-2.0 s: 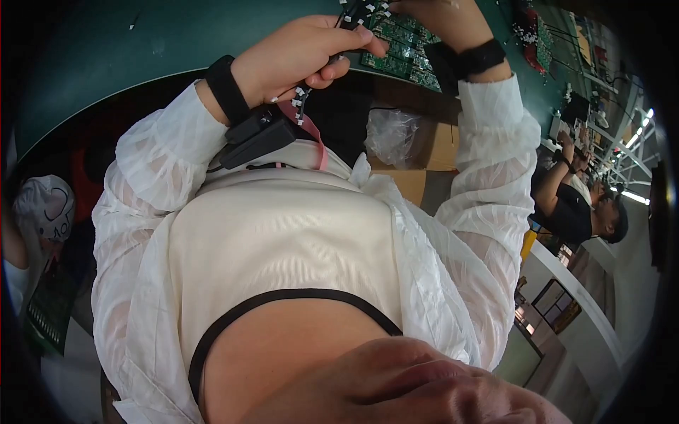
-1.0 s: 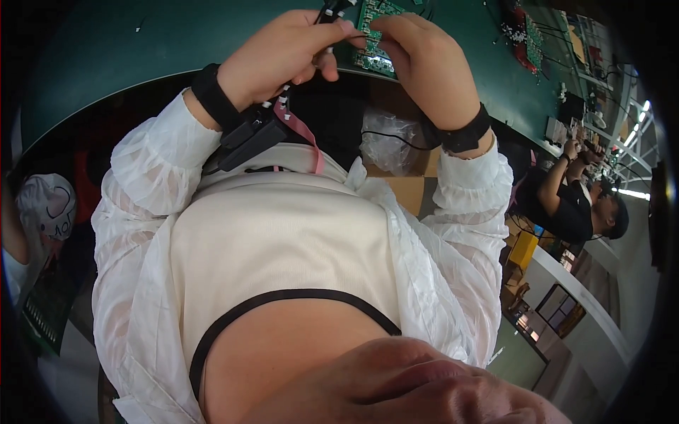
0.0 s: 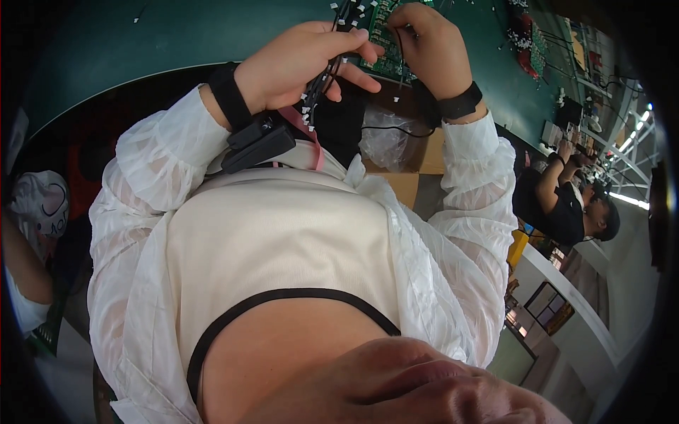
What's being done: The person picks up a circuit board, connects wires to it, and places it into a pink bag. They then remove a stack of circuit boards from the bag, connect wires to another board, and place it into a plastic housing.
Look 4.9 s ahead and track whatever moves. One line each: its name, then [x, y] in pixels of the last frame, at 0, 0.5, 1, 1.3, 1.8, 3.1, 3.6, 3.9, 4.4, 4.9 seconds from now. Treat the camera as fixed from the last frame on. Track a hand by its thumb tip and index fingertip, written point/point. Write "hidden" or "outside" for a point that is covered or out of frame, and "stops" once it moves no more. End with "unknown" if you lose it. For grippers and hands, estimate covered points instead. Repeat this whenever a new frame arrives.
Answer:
bundle of black wires with white connectors: [330, 60] [327, 60] [327, 53] [326, 57] [322, 61] [326, 71] [327, 69] [333, 75] [326, 68] [320, 68]
black wire with white connectors: [402, 52] [412, 26] [413, 25] hidden hidden hidden hidden hidden hidden hidden
black wire with white connectors: hidden hidden hidden hidden [482, 53] [417, 21] [405, 23] hidden hidden hidden
black wire with white connectors: hidden hidden hidden hidden hidden hidden hidden [367, 44] [467, 40] [424, 69]
left hand: [364, 33]/[372, 53] [364, 36]/[370, 57] [362, 38]/[365, 56] [366, 43]/[363, 64] [361, 39]/[367, 63] [367, 54]/[375, 78] [372, 58]/[377, 84] [376, 66]/[377, 90] [371, 64]/[367, 86] [366, 48]/[367, 73]
right hand: [399, 26]/[402, 22] [395, 22]/[399, 16] outside [429, 26]/[430, 23] [446, 41]/[447, 30] [401, 42]/[401, 38] [415, 41]/[422, 40] [408, 57]/[399, 45] [468, 66]/[470, 59] [393, 64]/[395, 55]

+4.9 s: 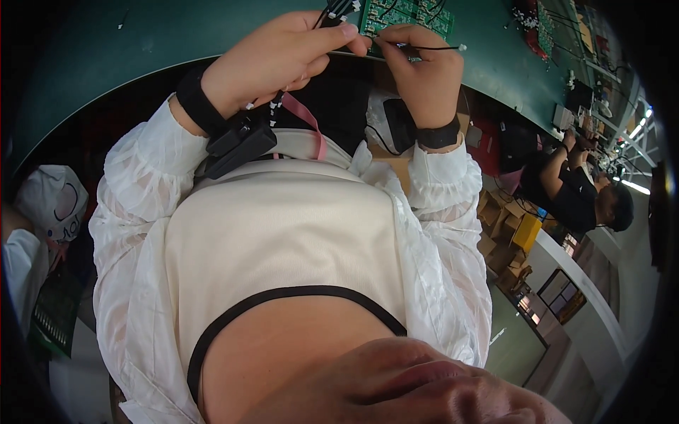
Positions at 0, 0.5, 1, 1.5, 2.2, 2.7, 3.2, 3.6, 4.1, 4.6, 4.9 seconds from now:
bundle of black wires with white connectors: [303, 53] [302, 57] [312, 50] [299, 36] [287, 45] [269, 35] [250, 29] [254, 30] [271, 27] [254, 29] [258, 33]
green circuit board panel: [406, 20] [406, 20] [406, 20] [412, 44] [452, 68] [542, 54] [521, 38] [541, 46] [532, 37] [492, 5] [492, 5]
green circuit board panel: [545, 30] [545, 30] [545, 30] [545, 30] [545, 30] [545, 30] [545, 30] [598, 82] [588, 57] outside outside
pink bubble-wrap bag of circuit boards: [534, 35] [534, 35] [534, 35] [534, 35] [534, 35] [534, 35] [534, 35] [534, 35] [534, 35] [534, 35] [512, 35]
black wire with white connectors: [420, 47] [400, 17] [413, 10] hidden hidden hidden hidden hidden hidden hidden hidden
left hand: [350, 27]/[356, 54] [349, 33]/[355, 57] [352, 27]/[358, 52] [335, 14]/[344, 39] [328, 20]/[333, 49] [296, 10]/[308, 35] [280, 4]/[293, 26] [286, 4]/[299, 30] [298, 5]/[309, 34] [280, 1]/[294, 25] [286, 4]/[300, 31]
right hand: [386, 43]/[387, 34] [385, 40]/[386, 33] [419, 45]/[419, 33] [447, 70]/[442, 62] [465, 107]/[462, 96] [529, 64]/[521, 58] [510, 44]/[505, 47] [529, 57]/[522, 55] [513, 39]/[513, 37] [484, 21]/[477, 19] [505, 48]/[498, 50]

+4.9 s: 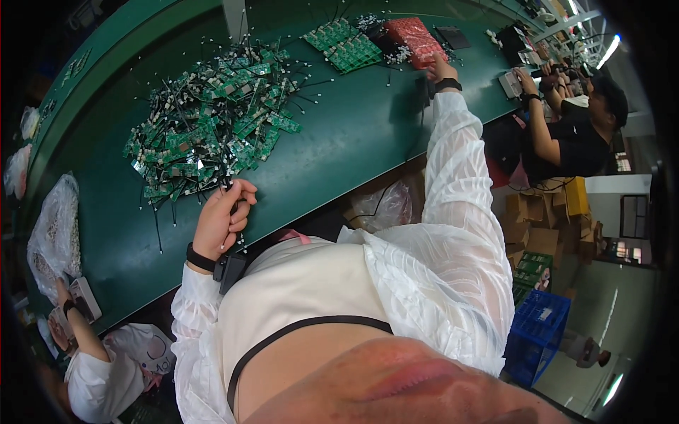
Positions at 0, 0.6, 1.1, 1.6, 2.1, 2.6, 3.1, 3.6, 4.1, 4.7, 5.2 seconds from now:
bundle of black wires with white connectors: [231, 204] [230, 200] [229, 194] [287, 185] [300, 171] [307, 166] [312, 165] [283, 148] [298, 151] [278, 140] [285, 127]
pink bubble-wrap bag of circuit boards: [416, 42] [436, 31] [437, 60] [316, 146] [321, 143] [321, 143] [320, 142] [311, 149] [314, 148] stops
green circuit board panel: hidden hidden hidden hidden hidden hidden [332, 170] [325, 166] [324, 167] [323, 161] [320, 159]
left hand: [234, 181]/[251, 189] [233, 178]/[250, 188] [239, 176]/[253, 186] [299, 189]/[306, 162] [306, 172]/[312, 159] [315, 166]/[325, 140] [315, 165]/[323, 144] [302, 147]/[299, 127] [305, 151]/[306, 133] [293, 132]/[286, 131] [302, 126]/[297, 114]
right hand: [430, 55]/[428, 61] [466, 24]/[464, 28] [493, 68]/[489, 72] [357, 97]/[357, 98] [344, 176]/[334, 163] [349, 159]/[342, 149] [349, 154]/[336, 144] [366, 146]/[371, 143] [331, 141]/[330, 135] [360, 114]/[358, 103] [334, 115]/[331, 110]

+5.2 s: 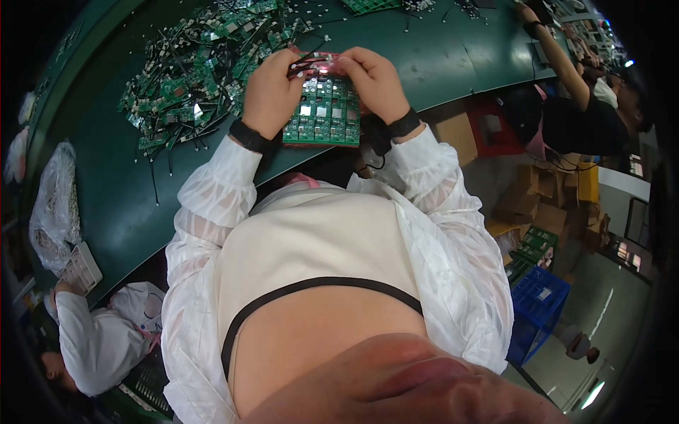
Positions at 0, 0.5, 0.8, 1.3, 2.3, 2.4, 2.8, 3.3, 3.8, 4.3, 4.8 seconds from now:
bundle of black wires with white connectors: [286, 73] [246, 70] [264, 127] [279, 140] [219, 120] [214, 118] [245, 131] [259, 119] [269, 126] [280, 131] [264, 129]
pink bubble-wrap bag of circuit boards: [324, 93] [324, 92] [320, 91] [327, 89] [426, 79] [451, 53] outside outside stops
green circuit board panel: [324, 108] [326, 96] [325, 94] [329, 91] [251, 40] [238, 31] [317, 99] [320, 107] [322, 93] [329, 96] [333, 100]
left hand: [306, 73]/[301, 60] [280, 63]/[259, 60] [286, 123]/[272, 102] [289, 140]/[298, 106] [207, 95]/[237, 102] [192, 92]/[226, 104] [256, 95]/[262, 129] [284, 90]/[279, 120] [290, 96]/[293, 117] [300, 108]/[304, 128] [293, 120]/[299, 131]
right hand: [342, 63]/[339, 58] [377, 61]/[380, 51] [368, 71]/[374, 53] [383, 90]/[385, 91] [464, 80]/[456, 68] [486, 62]/[475, 49] outside [397, 10]/outside [348, 69]/[341, 58] [354, 70]/[347, 58] [386, 108]/[383, 94]

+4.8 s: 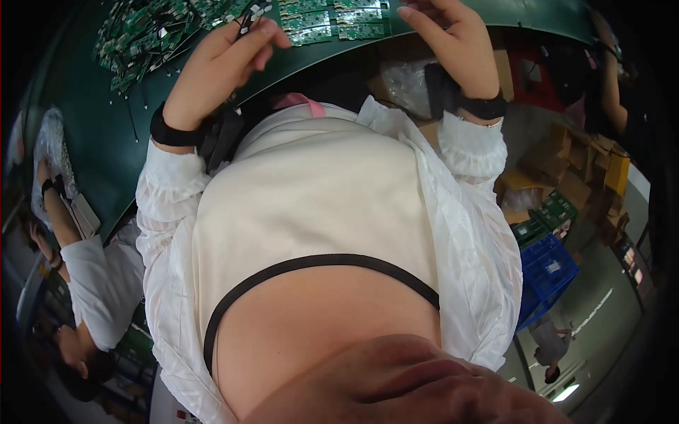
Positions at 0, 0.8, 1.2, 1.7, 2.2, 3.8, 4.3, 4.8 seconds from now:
bundle of black wires with white connectors: [238, 45] [292, 72] [275, 57] [253, 41] [271, 25] [297, 27] stops
black wire with white connectors: hidden [332, 39] [347, 16] outside outside hidden hidden hidden
left hand: [274, 29]/[287, 43] [325, 56]/[337, 87] [308, 26]/[333, 45] [278, 11]/[300, 16] [302, 5]/[318, 6] [314, 2]/[330, 11] [314, 5]/[330, 15] [320, 3]/[335, 13]
right hand: [406, 17]/[402, 1] [362, 20]/[357, 2] [391, 4]/outside outside [345, 2]/outside outside outside [367, 10]/outside

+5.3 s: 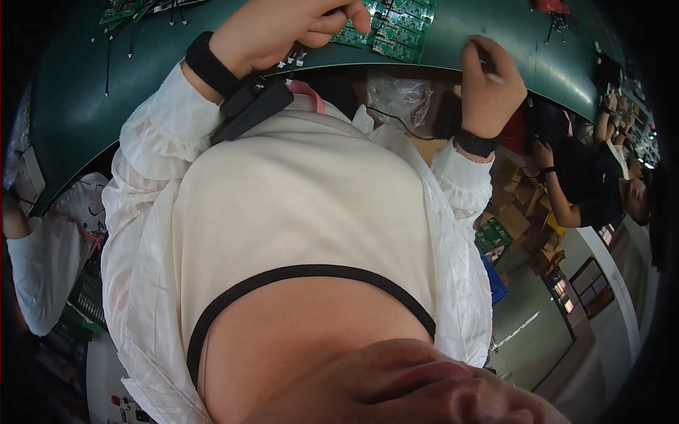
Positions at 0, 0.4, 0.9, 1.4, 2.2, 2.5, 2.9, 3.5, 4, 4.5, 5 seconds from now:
bundle of black wires with white connectors: [319, 17] [324, 20] [322, 21] [317, 18] [309, 8] [311, 11] [321, 27] [323, 14] [322, 16] [315, 19] [293, 9]
black wire with white connectors: [484, 57] [418, 77] [415, 43] [422, 43] stops
black wire with white connectors: hidden hidden hidden hidden outside outside [447, 22] [429, 36] [416, 45] hidden hidden
black wire with white connectors: hidden hidden hidden hidden hidden hidden hidden hidden hidden [448, 36] [390, 12]
left hand: outside outside/[365, 0] outside outside/[368, 9] outside/[353, 1] outside/[355, 6] [362, 12]/[373, 29] outside/[352, 3] outside/[353, 6] [370, 8]/[368, 16] outside
right hand: [464, 46]/[466, 40] [396, 50]/[396, 42] [401, 31]/[400, 27] outside outside outside [399, 23]/[393, 9] [394, 33]/[397, 27] [399, 29]/[399, 24] [398, 27]/[404, 19] [443, 35]/[446, 26]

